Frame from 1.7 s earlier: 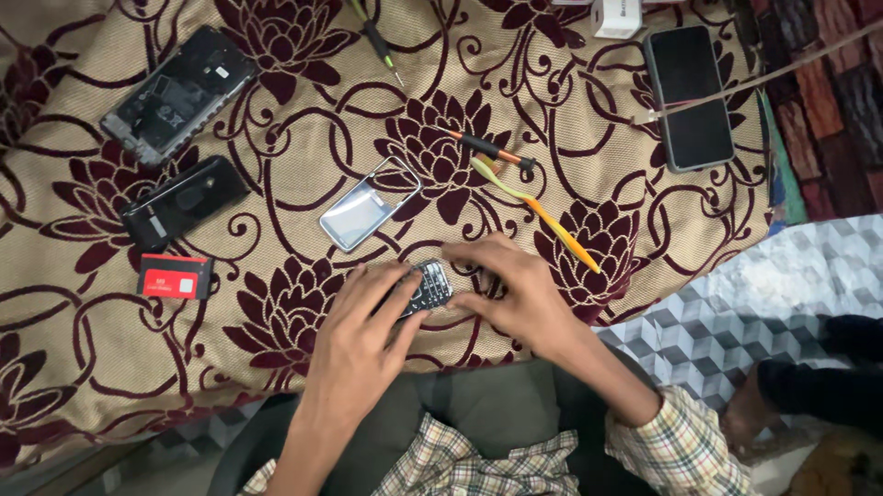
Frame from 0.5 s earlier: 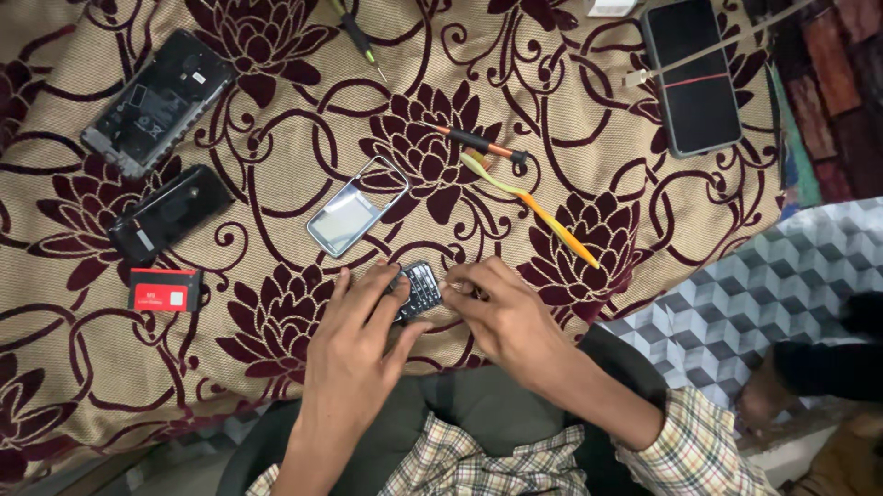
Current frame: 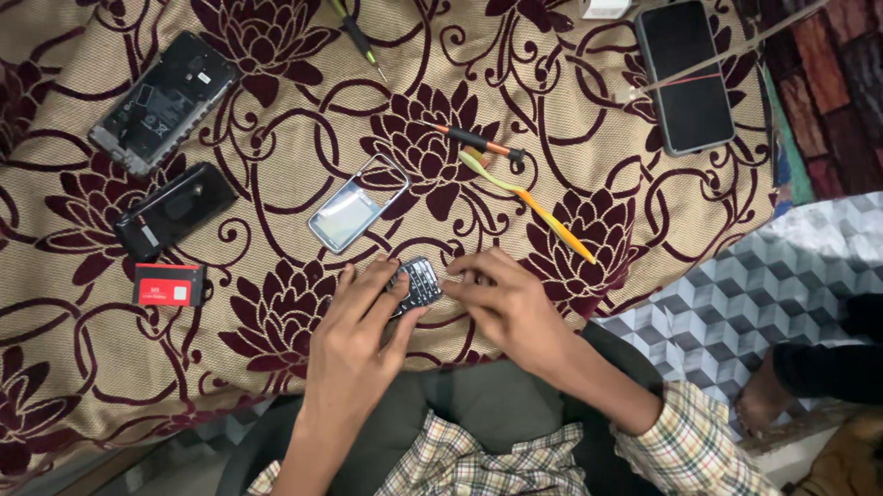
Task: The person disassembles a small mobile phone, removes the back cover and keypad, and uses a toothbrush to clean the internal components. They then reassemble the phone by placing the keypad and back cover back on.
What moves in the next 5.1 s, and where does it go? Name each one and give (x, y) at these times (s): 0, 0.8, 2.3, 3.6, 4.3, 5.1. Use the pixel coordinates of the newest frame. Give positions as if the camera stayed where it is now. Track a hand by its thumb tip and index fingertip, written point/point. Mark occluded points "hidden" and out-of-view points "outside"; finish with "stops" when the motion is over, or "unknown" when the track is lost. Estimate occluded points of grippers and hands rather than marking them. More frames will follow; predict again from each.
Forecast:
small black keypad phone: (396, 295) (398, 290) (394, 288) (417, 321) (420, 325) (411, 324)
silver phone faceplate with clear window: (359, 204) (380, 198) (406, 278) (426, 318) (430, 320) (421, 322)
left hand: (418, 311)/(403, 278) (379, 236)/(345, 158) (382, 326)/(365, 271) (399, 340)/(386, 302) (376, 339)/(383, 306) (361, 327)/(369, 301)
right hand: (470, 305)/(445, 286) (499, 255)/(490, 231) (435, 303)/(415, 253) (466, 313)/(447, 289) (470, 307)/(454, 282) (477, 314)/(461, 267)

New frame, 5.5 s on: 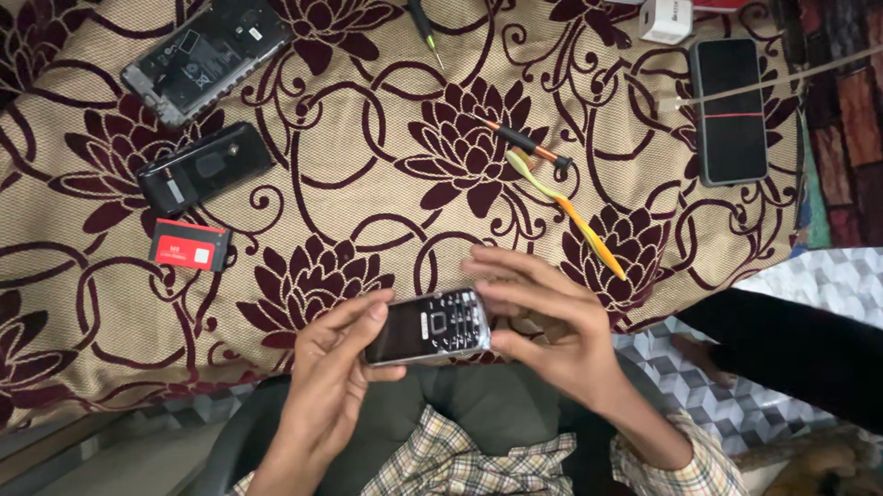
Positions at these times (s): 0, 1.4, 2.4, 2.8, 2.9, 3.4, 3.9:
small black keypad phone: (426, 328) (454, 328) (442, 312) (433, 280) (433, 281) (445, 275) (447, 278)
left hand: (374, 312)/(393, 294) (398, 361)/(395, 318) (394, 316)/(398, 286) (428, 308)/(410, 256) (428, 311)/(410, 258) (403, 324)/(411, 268) (413, 316)/(416, 270)
right hand: (491, 344)/(483, 285) (499, 311)/(493, 289) (492, 289)/(474, 268) (487, 262)/(479, 235) (479, 286)/(473, 253) (481, 297)/(472, 243) (482, 302)/(481, 240)

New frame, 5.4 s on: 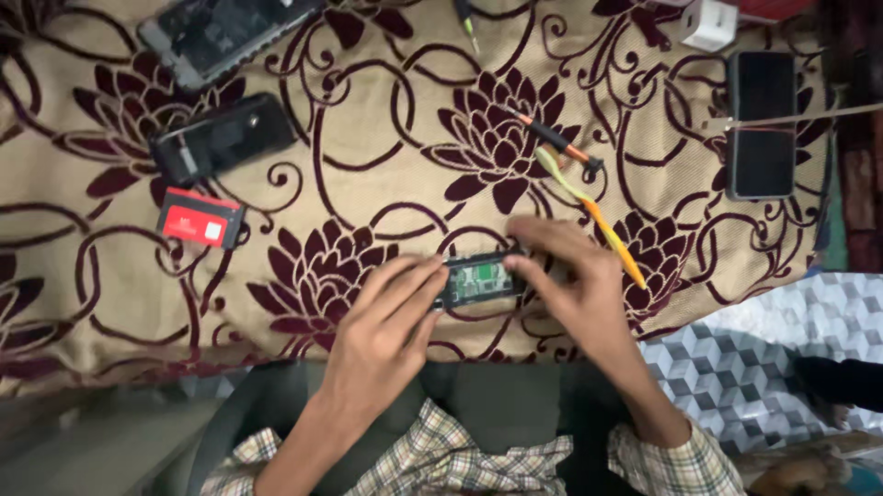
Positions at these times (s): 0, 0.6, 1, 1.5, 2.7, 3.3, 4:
small black keypad phone: (472, 281) (468, 292) (465, 295) (463, 297) (460, 286) (479, 311) (473, 332)
left hand: (429, 313)/(439, 271) (435, 314)/(430, 269) (428, 310)/(429, 277) (425, 306)/(428, 275) (413, 304)/(409, 278) (464, 325)/(466, 277) (456, 341)/(462, 314)
right hand: (506, 266)/(510, 231) (512, 289)/(504, 269) (510, 296)/(501, 271) (500, 304)/(493, 265) (518, 298)/(523, 264) (505, 317)/(516, 270) (513, 348)/(507, 316)

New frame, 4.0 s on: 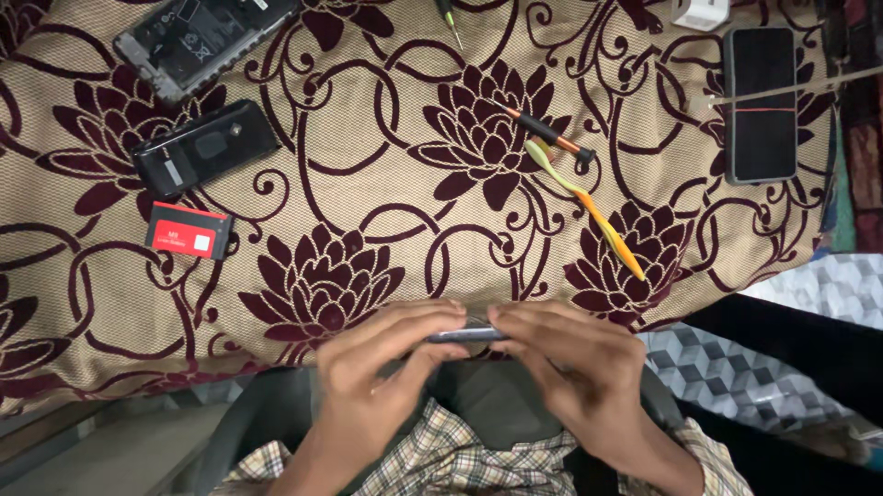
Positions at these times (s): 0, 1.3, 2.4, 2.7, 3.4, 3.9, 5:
small black keypad phone: (466, 332) (503, 347) (423, 253) (426, 268) (440, 273) (444, 264) (455, 251)
orange and pale green toothbrush: (588, 205) (588, 205) (579, 208) (544, 260) (488, 263) (463, 278) (544, 298)
left hand: (449, 341)/(453, 314) (489, 356)/(489, 320) (418, 287)/(380, 227) (424, 307)/(379, 204) (425, 303)/(385, 212) (423, 301)/(390, 228) (425, 359)/(423, 237)
right hand: (508, 346)/(500, 314) (524, 354)/(528, 319) (589, 231)/(600, 209) (568, 286)/(550, 266) (512, 271)/(499, 253) (481, 275)/(459, 259) (531, 310)/(524, 292)

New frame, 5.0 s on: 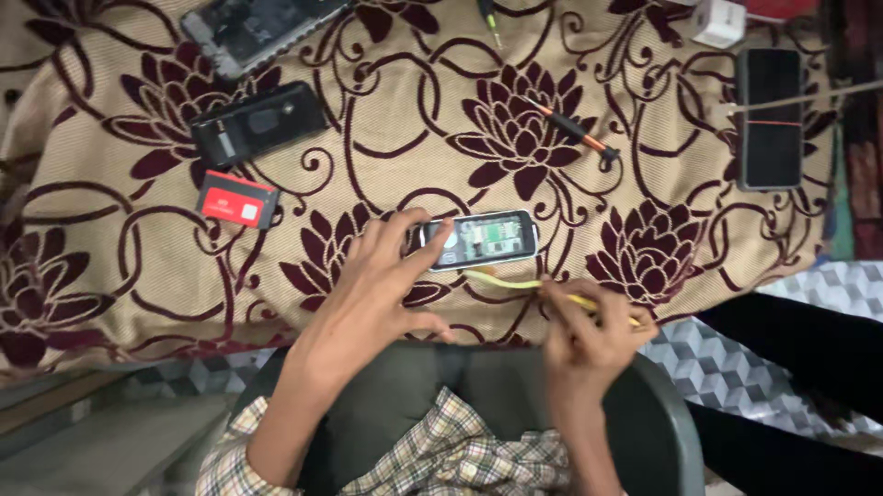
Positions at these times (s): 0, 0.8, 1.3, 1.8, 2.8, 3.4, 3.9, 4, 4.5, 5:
small black keypad phone: (477, 240) (473, 243) (480, 245) (480, 238) (465, 236) (466, 230) (471, 230) (467, 231) (467, 234) (460, 234)
orange and pale green toothbrush: (557, 292) (466, 335) (526, 290) (571, 256) (541, 284) (553, 246) (546, 251) (551, 270) (512, 293) (529, 286)
left hand: (443, 342)/(449, 224) (450, 319)/(442, 226) (457, 309)/(450, 234) (456, 299)/(457, 239) (440, 274)/(411, 199) (440, 268)/(424, 210) (447, 268)/(438, 220) (445, 268)/(438, 220) (443, 271)/(439, 222) (441, 275)/(447, 222)
right hand: (545, 302)/(540, 282) (485, 340)/(471, 334) (537, 314)/(522, 279) (564, 264)/(559, 250) (557, 302)/(552, 279) (546, 278)/(541, 256) (545, 284)/(539, 252) (549, 300)/(543, 270) (526, 318)/(521, 279) (526, 322)/(524, 292)

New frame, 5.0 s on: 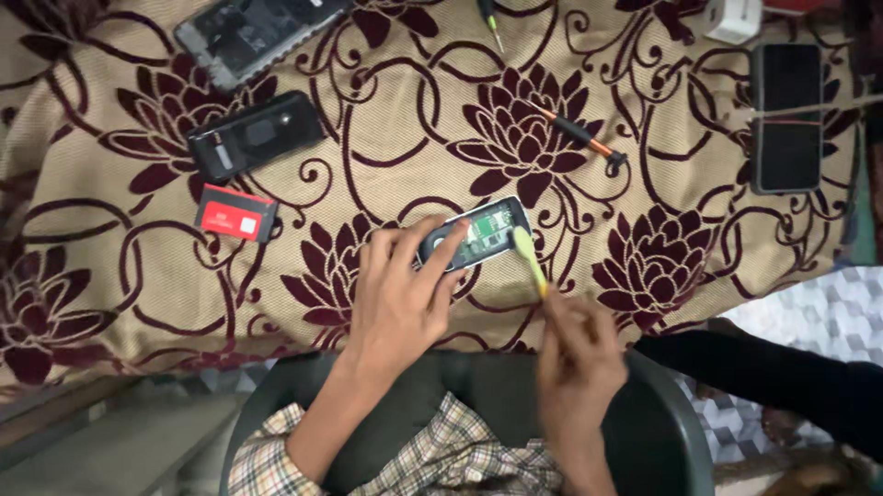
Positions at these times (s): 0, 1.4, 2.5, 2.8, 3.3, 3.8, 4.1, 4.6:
small black keypad phone: (473, 237) (464, 252) (513, 271) (471, 274) (487, 275) (492, 276) (494, 278) (488, 283)
orange and pale green toothbrush: (545, 293) (540, 308) (569, 289) (547, 280) (542, 317) (597, 279) (577, 281) (538, 296)
left hand: (454, 279)/(459, 226) (461, 282)/(463, 247) (476, 291)/(468, 234) (468, 275)/(475, 249) (467, 279)/(474, 263) (466, 306)/(476, 293) (470, 312)/(474, 296) (483, 309)/(475, 262)
right hand: (540, 326)/(538, 296) (501, 271)/(497, 248) (530, 297)/(532, 261) (522, 283)/(509, 259) (513, 286)/(517, 261) (519, 306)/(537, 256) (509, 313)/(536, 246) (516, 302)/(523, 245)

